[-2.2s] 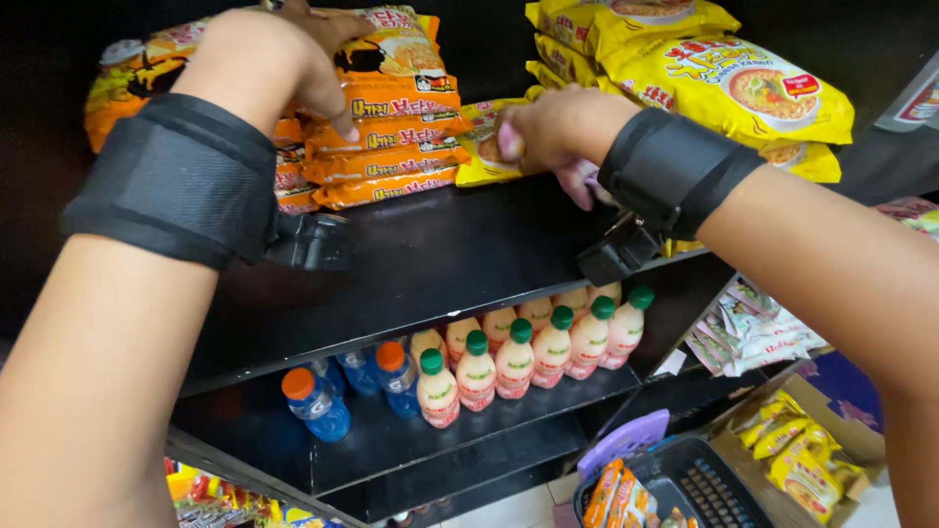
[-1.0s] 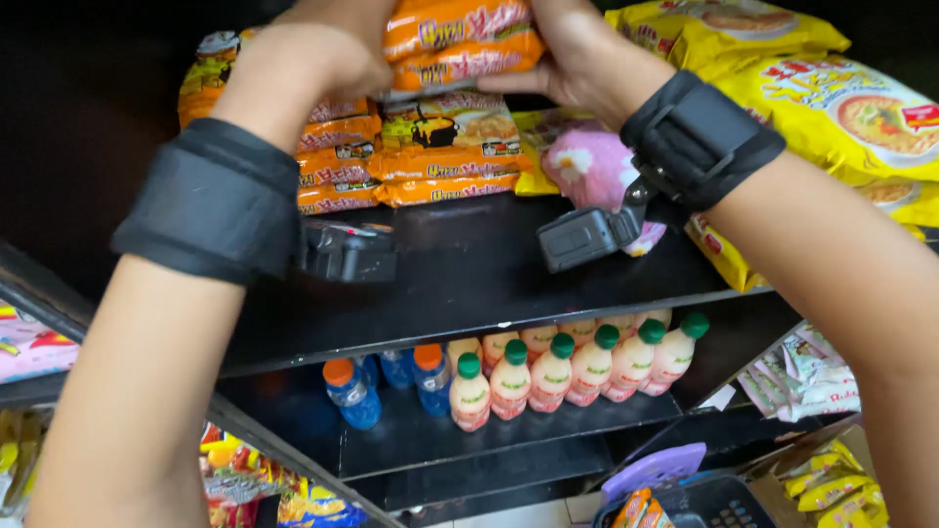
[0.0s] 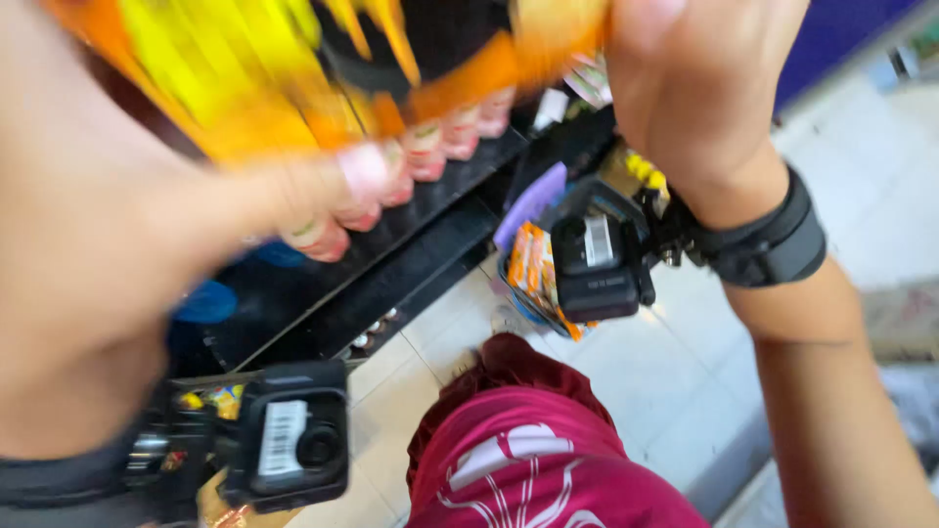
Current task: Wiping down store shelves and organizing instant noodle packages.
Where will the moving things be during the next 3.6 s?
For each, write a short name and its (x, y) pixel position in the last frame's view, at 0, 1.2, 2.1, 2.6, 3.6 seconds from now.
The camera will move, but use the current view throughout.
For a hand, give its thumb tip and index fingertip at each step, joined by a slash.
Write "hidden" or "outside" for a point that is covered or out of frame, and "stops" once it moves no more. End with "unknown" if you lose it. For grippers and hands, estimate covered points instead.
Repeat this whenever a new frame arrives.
bunch of orange noodle packs: (337, 70) (633, 278) (597, 265) (611, 248) (611, 248)
left hand: (376, 155)/(388, 78) (550, 283)/(545, 265) (509, 275)/(504, 266) (477, 205)/(470, 188) unknown

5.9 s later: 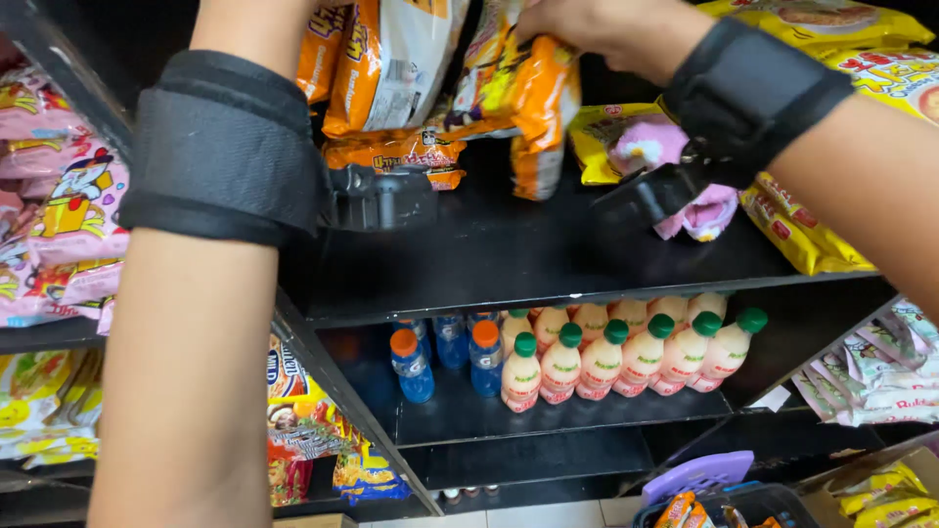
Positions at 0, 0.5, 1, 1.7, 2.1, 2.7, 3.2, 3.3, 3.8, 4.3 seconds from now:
bunch of orange noodle packs: hidden hidden (520, 301) (661, 503) (676, 485) (656, 481) stops
pair of orange noodle packs: (521, 95) (672, 208) outside outside outside outside hidden hidden hidden hidden
stack of orange noodle packs: hidden hidden hidden hidden hidden hidden hidden (531, 132) (361, 94) (288, 51)

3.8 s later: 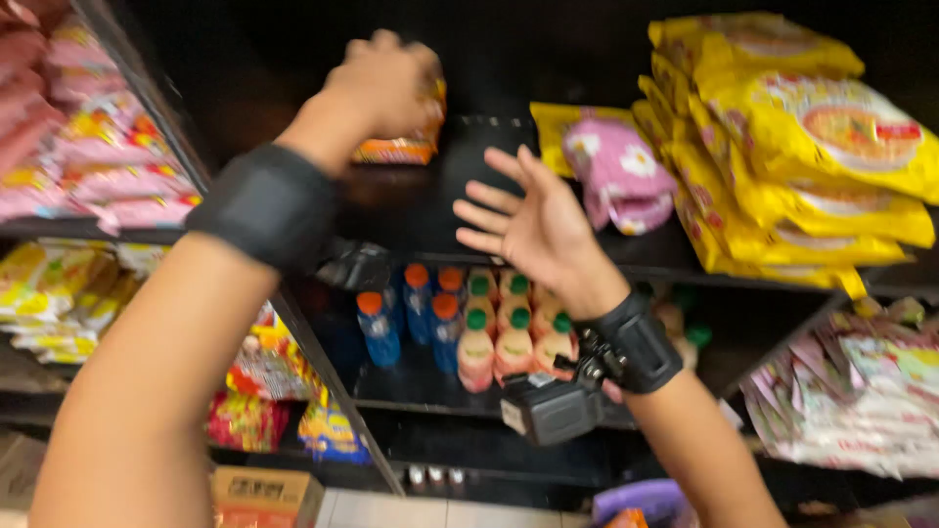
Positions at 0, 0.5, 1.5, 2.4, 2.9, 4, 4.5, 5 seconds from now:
stack of orange noodle packs: (402, 132) (357, 98) (404, 122) (731, 301) outside outside outside hidden
left hand: (437, 110)/(433, 71) (458, 133)/(466, 78) (453, 192)/(441, 147) (655, 398)/(737, 350) outside (574, 513)/(580, 495) (570, 457)/(577, 434) (641, 256)/(627, 206)
right hand: (526, 153)/(484, 154) (525, 175)/(495, 178) (525, 189)/(507, 195) (851, 424)/(753, 297) outside outside outside unknown

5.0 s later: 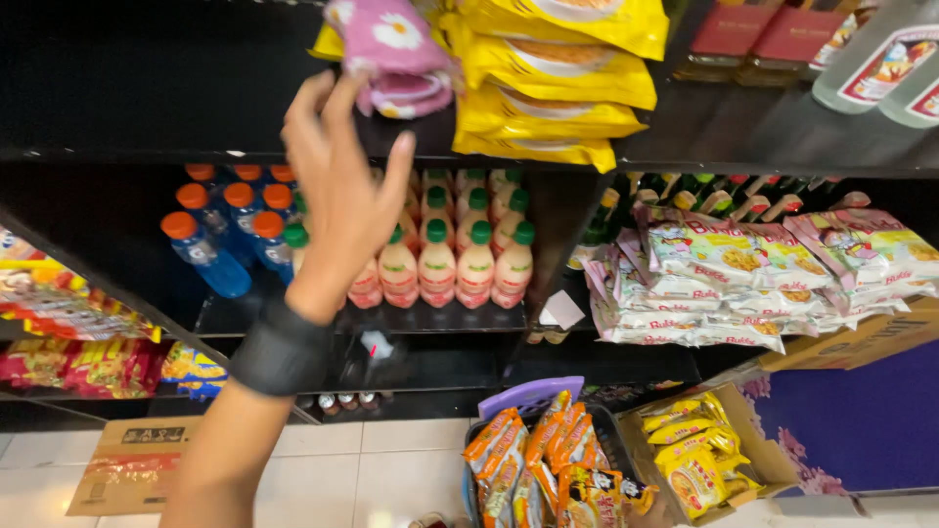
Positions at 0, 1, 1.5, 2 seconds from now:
pink flower-print cloth: (393, 56) (482, 318) (526, 364) (621, 464)
left hand: (407, 148)/(362, 88) (427, 362)/(420, 342) (501, 410)/(518, 348) (614, 480)/(624, 453)

